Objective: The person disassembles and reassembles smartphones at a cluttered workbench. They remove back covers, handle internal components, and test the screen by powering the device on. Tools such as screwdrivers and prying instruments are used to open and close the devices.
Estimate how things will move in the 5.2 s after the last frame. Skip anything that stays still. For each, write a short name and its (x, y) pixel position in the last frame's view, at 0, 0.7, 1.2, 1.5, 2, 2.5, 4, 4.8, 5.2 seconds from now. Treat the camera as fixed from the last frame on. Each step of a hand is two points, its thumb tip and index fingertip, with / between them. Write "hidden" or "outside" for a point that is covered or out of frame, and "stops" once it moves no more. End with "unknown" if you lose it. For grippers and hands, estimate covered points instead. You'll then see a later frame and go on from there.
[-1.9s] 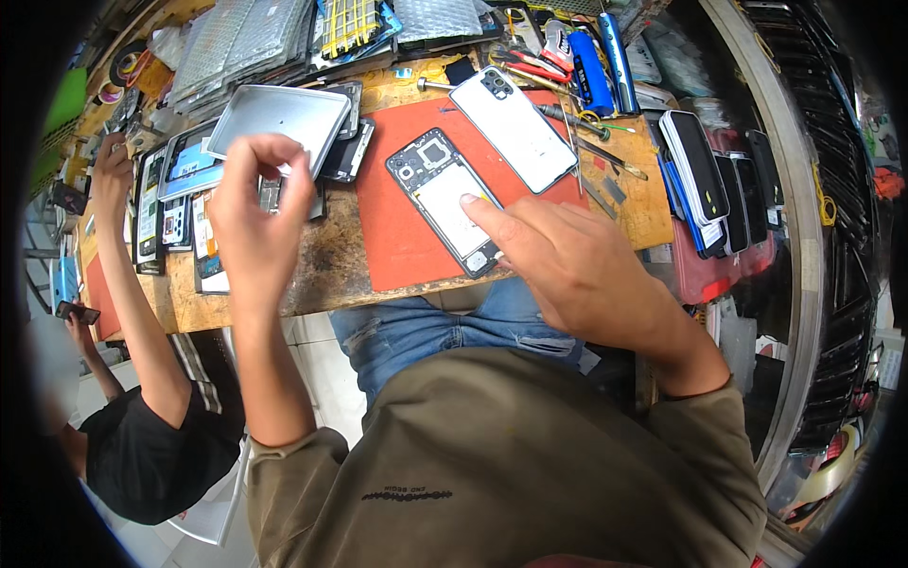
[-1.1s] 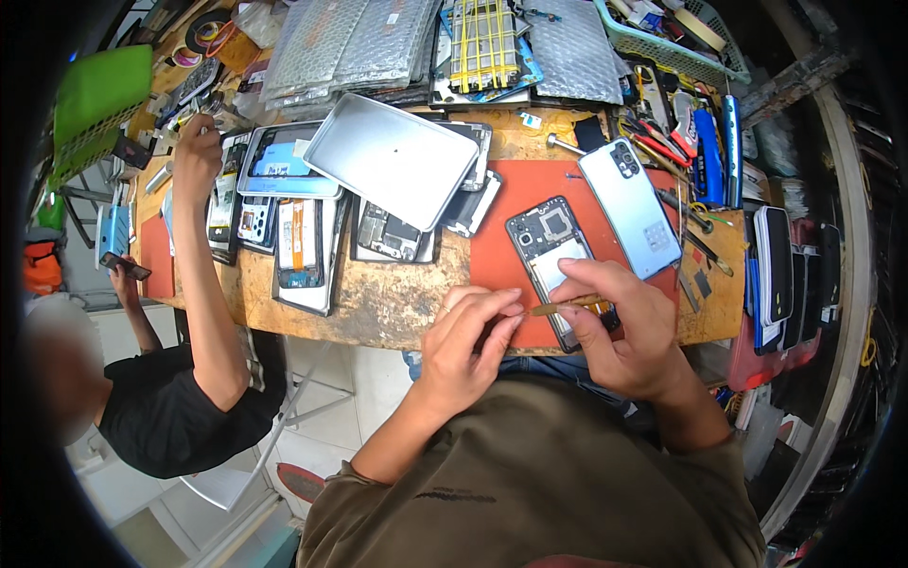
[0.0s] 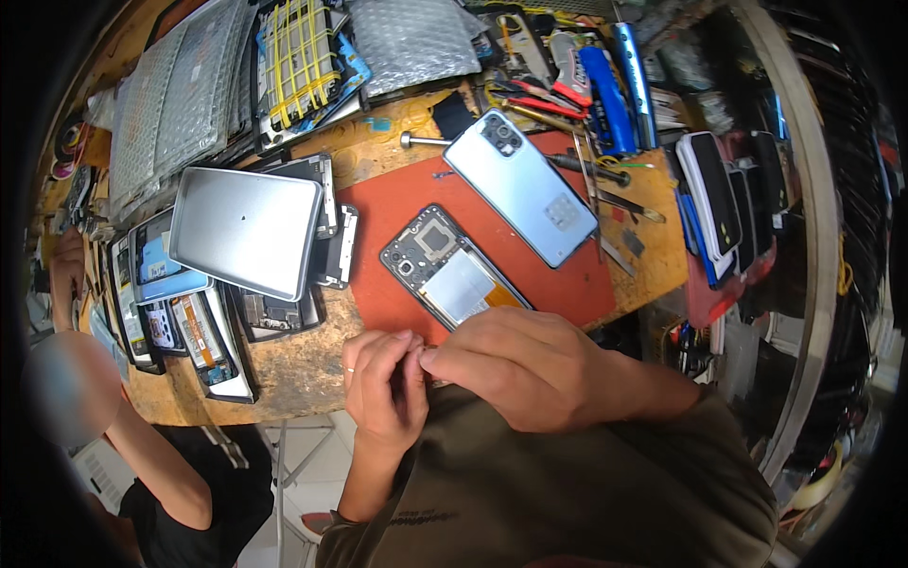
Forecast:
light blue phone back cover: (521, 187) (521, 187) (521, 187) (521, 187) (521, 187) (521, 187) (521, 187) (594, 185) (580, 213)
silver metal tray: (245, 230) (245, 230) (245, 230) (245, 230) (245, 230) (296, 280) hidden hidden hidden
thin brass screwdriver: hidden hidden hidden hidden hidden (513, 348) (614, 198) hidden hidden
left hand: (417, 348)/(406, 333) (458, 351)/(449, 308) (418, 348)/(416, 295) (403, 352)/(412, 326) (306, 287)/(283, 269) (388, 375)/(386, 378) (328, 356)/(300, 336) (360, 357)/(366, 340) (366, 350)/(380, 335)
right hand: (461, 370)/(432, 352) (518, 369)/(491, 355) (506, 378)/(475, 362) (506, 380)/(485, 354) (508, 368)/(483, 340) (474, 363)/(454, 305) (606, 247)/(627, 213) (623, 196)/(636, 181) (514, 221)/(525, 230)

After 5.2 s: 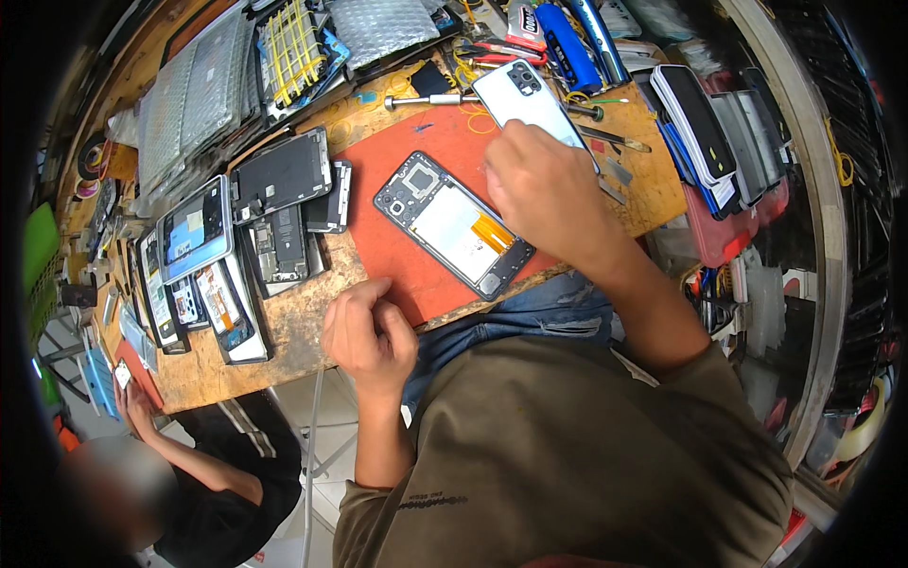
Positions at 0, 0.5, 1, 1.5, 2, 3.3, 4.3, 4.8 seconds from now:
black smartphone with exposed back: (454, 226) (454, 226) (454, 226) (471, 192) (600, 122) (535, 196) (513, 205) (462, 97)
left hand: (372, 302)/(382, 284) (449, 311)/(444, 269) (445, 363)/(447, 351) (350, 343)/(356, 325) (478, 321)/(483, 302) (499, 272)/(437, 182) (555, 348)/(559, 292) (504, 264)/(500, 182)
right hand: (496, 164)/(508, 171) (630, 192)/(637, 167) (519, 267)/(533, 220) (469, 217)/(474, 151) (662, 105)/(575, 80) (612, 159)/(501, 143) (577, 163)/(493, 160) (523, 45)/(427, 53)

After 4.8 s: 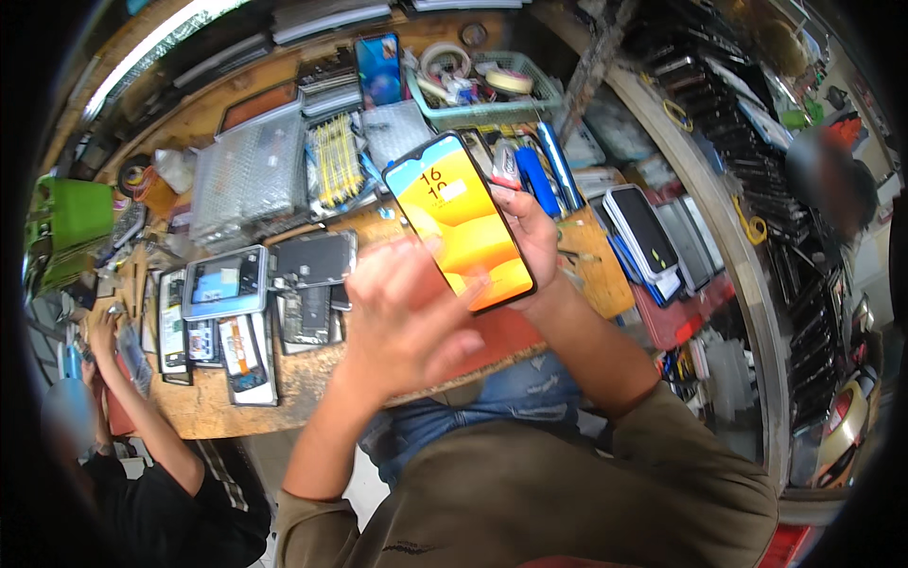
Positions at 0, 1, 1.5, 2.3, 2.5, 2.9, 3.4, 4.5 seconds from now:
black smartphone with exposed back: (460, 223) (470, 28) (468, 27) (481, 21) (485, 23) (480, 19) (477, 27) (333, 151)
left hand: (482, 335)/(481, 280) (468, 185)/outside (460, 162)/outside (461, 164)/outside (472, 175)/outside (448, 163)/(424, 5) (450, 163)/(476, 63) (192, 83)/(333, 62)
right hand: (501, 187)/(439, 190) (569, 29)/outside (551, 26)/outside (578, 21)/outside (574, 15)/outside (565, 17)/outside (556, 13)/outside (374, 113)/(312, 121)

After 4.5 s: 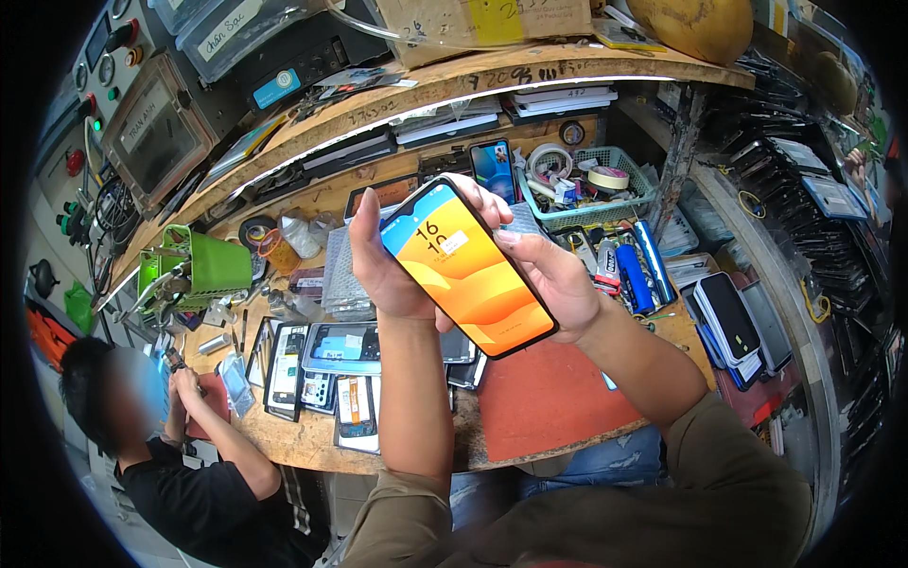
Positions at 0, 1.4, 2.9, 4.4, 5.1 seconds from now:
black smartphone with exposed back: (467, 267) (448, 300) (421, 358) (437, 344) (487, 314)
left hand: (346, 198)/(467, 201) (319, 218)/(448, 248) (287, 286)/(366, 310) (272, 257)/(420, 296) (343, 213)/(469, 270)
right hand: (498, 235)/(445, 232) (486, 274)/(410, 301) (475, 347)/(384, 346) (474, 328)/(374, 331) (605, 281)/(524, 278)

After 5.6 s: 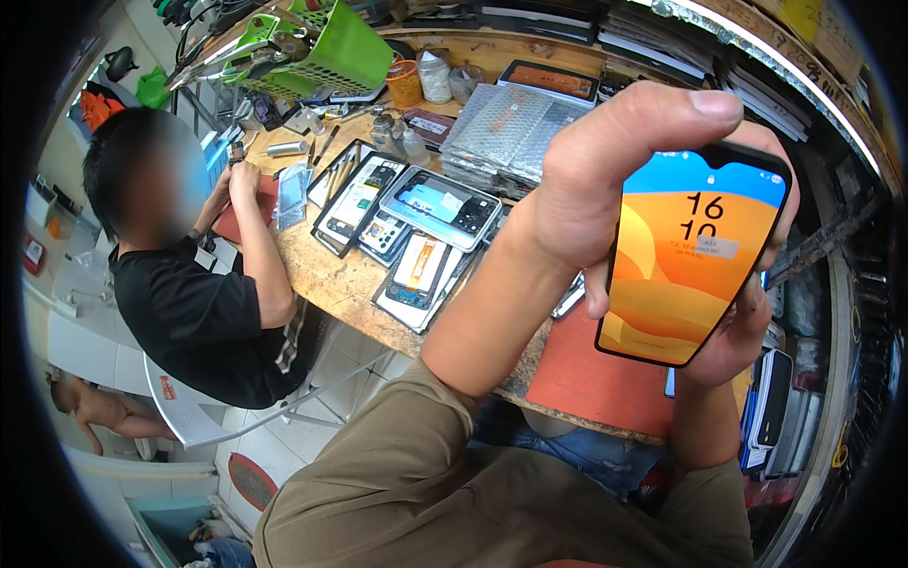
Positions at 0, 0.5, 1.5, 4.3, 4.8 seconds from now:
black smartphone with exposed back: (687, 257) (689, 255) (701, 260) hidden (772, 264)
left hand: (711, 60)/(763, 198) (736, 80)/(779, 211) (736, 101)/(774, 198) unknown
right hand: (760, 288)/(696, 248) (773, 288)/(720, 265) (764, 288)/(754, 275) unknown

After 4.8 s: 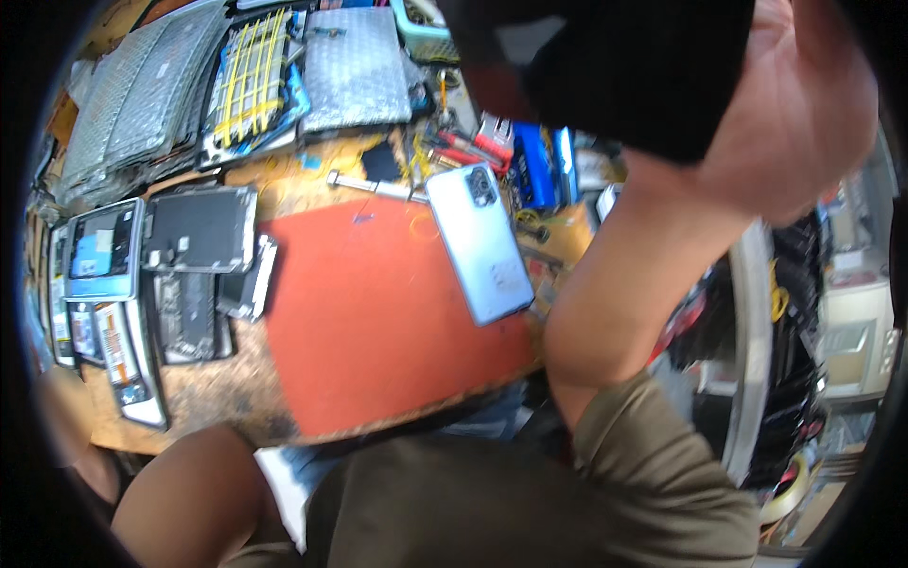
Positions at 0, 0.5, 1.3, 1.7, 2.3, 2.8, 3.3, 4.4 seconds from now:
black smartphone with exposed back: (610, 71) hidden (381, 292) (375, 329) stops
thin brass screwdriver: hidden hidden hidden hidden (320, 405) (329, 381) (174, 362) (284, 420)
right hand: outside outside (380, 327)/(412, 262) (444, 335)/(446, 296) (323, 400)/(316, 360) (318, 395)/(308, 364) (192, 365)/(168, 350) (280, 421)/(263, 402)

